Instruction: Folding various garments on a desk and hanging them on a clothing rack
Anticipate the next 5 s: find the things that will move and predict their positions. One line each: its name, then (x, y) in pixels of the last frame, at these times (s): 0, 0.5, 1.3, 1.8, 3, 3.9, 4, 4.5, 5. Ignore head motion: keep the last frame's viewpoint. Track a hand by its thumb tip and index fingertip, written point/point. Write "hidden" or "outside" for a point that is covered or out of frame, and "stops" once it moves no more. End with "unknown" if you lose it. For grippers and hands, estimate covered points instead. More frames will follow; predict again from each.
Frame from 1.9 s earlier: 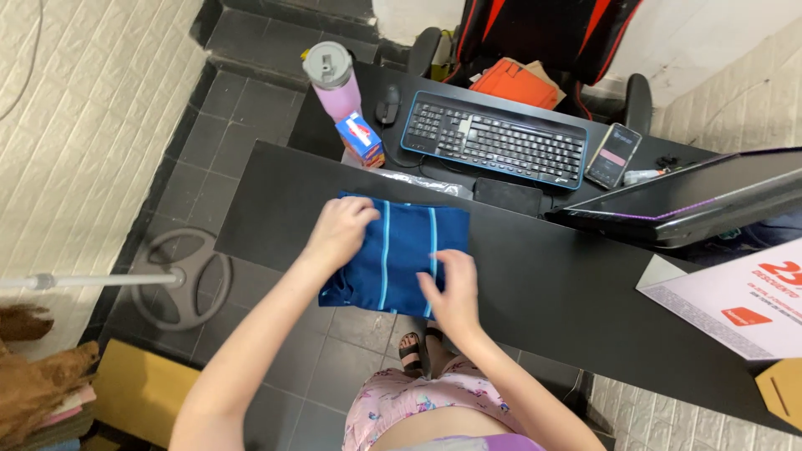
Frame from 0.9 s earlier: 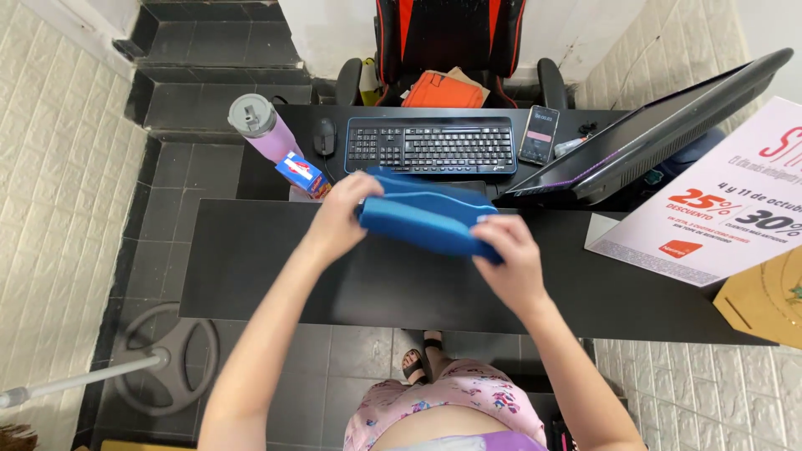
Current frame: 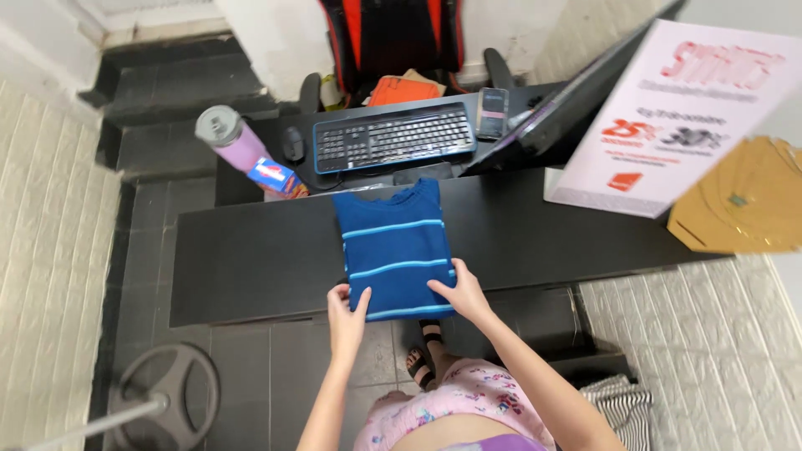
blue sweater with light blue stripes: (395, 253) (452, 327) outside outside outside outside outside (685, 447) (624, 422)
left hand: (367, 290)/(347, 290) (427, 351)/(423, 337) outside/(538, 444) outside outside outside outside (672, 429)/(665, 408) (595, 395)/(593, 384)
right hand: (427, 284)/(445, 264) (486, 359)/(488, 342) outside outside outside outside outside outside outside

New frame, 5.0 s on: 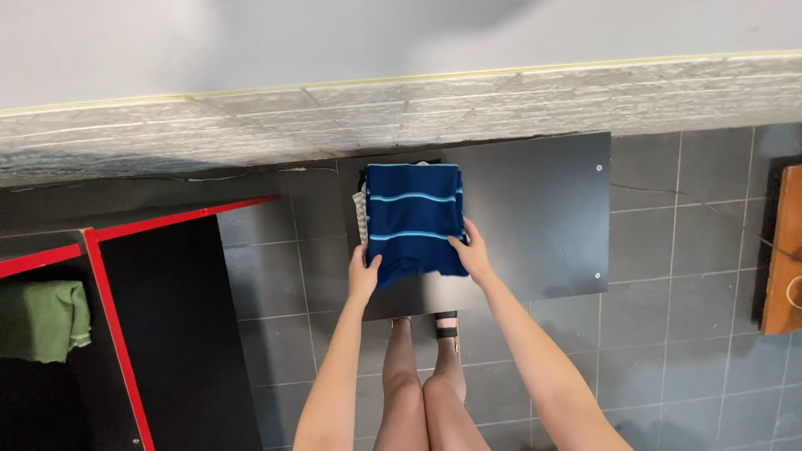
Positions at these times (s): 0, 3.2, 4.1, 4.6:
blue sweater with light blue stripes: (415, 220) hidden outside hidden
left hand: (381, 253)/(371, 243) outside outside outside
right hand: (447, 233)/(457, 214) outside outside outside

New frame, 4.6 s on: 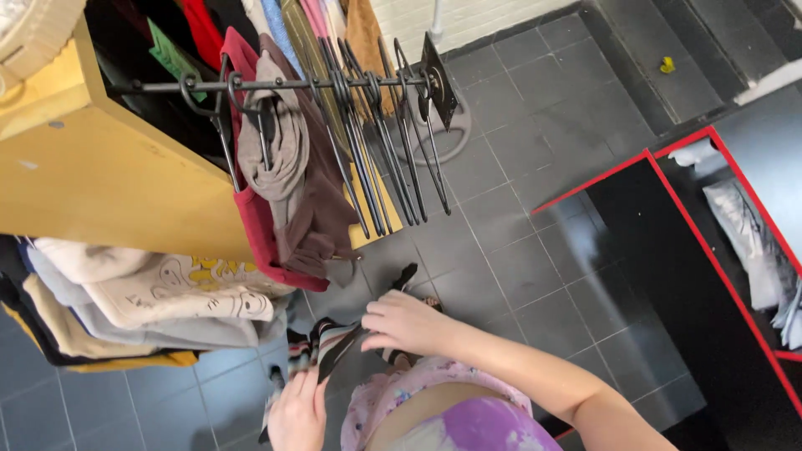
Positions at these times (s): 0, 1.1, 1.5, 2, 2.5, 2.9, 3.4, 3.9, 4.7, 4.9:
cream, black and red striped sweater: (323, 355) (376, 319) (344, 355) (336, 402) (364, 400) (382, 369) (394, 307) (452, 281) (685, 413) outside
black clothes hanger: (341, 348) (371, 311) (349, 338) (354, 300) (301, 183) (336, 164) hidden hidden hidden hidden
left hand: (324, 378)/(317, 366) (283, 338)/(292, 335) (304, 365)/(307, 369) (309, 422)/(324, 430) (344, 422)/(359, 429) (379, 389)/(380, 394) (377, 307)/(375, 314) (363, 298)/(380, 273) (610, 343)/(614, 327) (640, 418)/(638, 401)
right hand: (361, 346)/(374, 328) (450, 277)/(464, 288) (429, 268)/(436, 280) (351, 227)/(362, 228) (295, 123)/(298, 113) (301, 115)/(305, 112) (433, 304)/(419, 287) (551, 278)/(552, 263) outside outside

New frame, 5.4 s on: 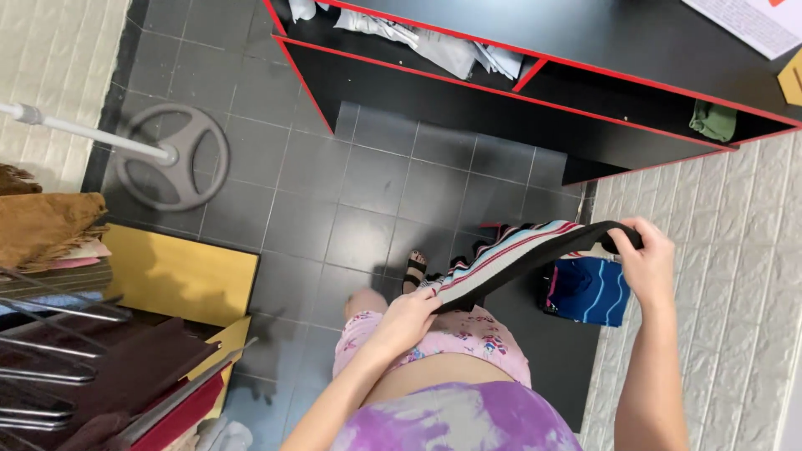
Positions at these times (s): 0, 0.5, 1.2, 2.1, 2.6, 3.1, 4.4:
cream, black and red striped sweater: (514, 257) (518, 213) (426, 115) outside outside outside outside
left hand: (432, 313)/(435, 309) (404, 232)/(405, 232) (349, 12)/(366, 27) outside outside outside outside
right hand: (614, 230)/(613, 234) (621, 194)/(618, 197) (522, 137)/(515, 127) outside outside (588, 43)/(608, 40) outside

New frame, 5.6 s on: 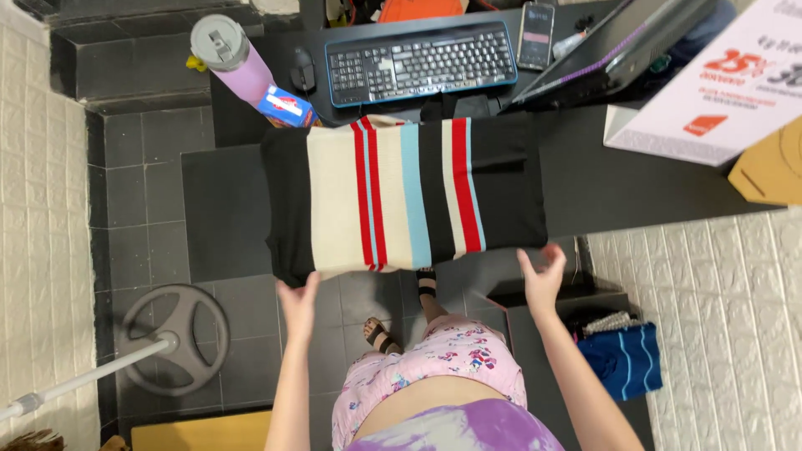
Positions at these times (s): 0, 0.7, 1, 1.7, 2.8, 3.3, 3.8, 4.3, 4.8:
cream, black and red striped sweater: (403, 194) (405, 205) (402, 206) (397, 194) (401, 179) (405, 178) (405, 180) (410, 179) (415, 182)
left hand: (317, 272)/(300, 263) (353, 312)/(353, 301) (350, 307)/(355, 296) (311, 251)/(306, 243) (310, 188)/(323, 192) (325, 201)/(337, 196) (310, 220)/(312, 224) (361, 206)/(334, 177) (366, 227)/(343, 203)
right hand: (521, 251)/(550, 245) (537, 276)/(550, 263) (540, 275)/(557, 254) (557, 229)/(559, 218) (395, 280)/(393, 280) (531, 200)/(536, 178) (553, 180)/(554, 169) (487, 184)/(494, 152) (494, 210)/(500, 175)

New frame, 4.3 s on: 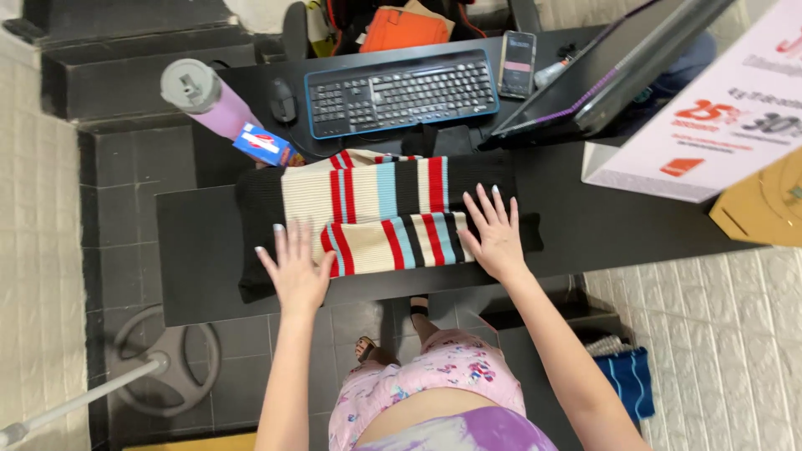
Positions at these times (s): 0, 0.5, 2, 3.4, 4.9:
cream, black and red striped sweater: (382, 223) (388, 226) (392, 231) (379, 247) (396, 246)
left hand: (331, 252)/(304, 223) (337, 272)/(314, 248) (307, 200)/(289, 179) (311, 253)/(313, 249) (447, 224)/(476, 207)
right hand: (460, 228)/(466, 195) (468, 253)/(473, 219) (481, 217)/(466, 202) (531, 254)/(526, 238) (525, 233)/(560, 224)

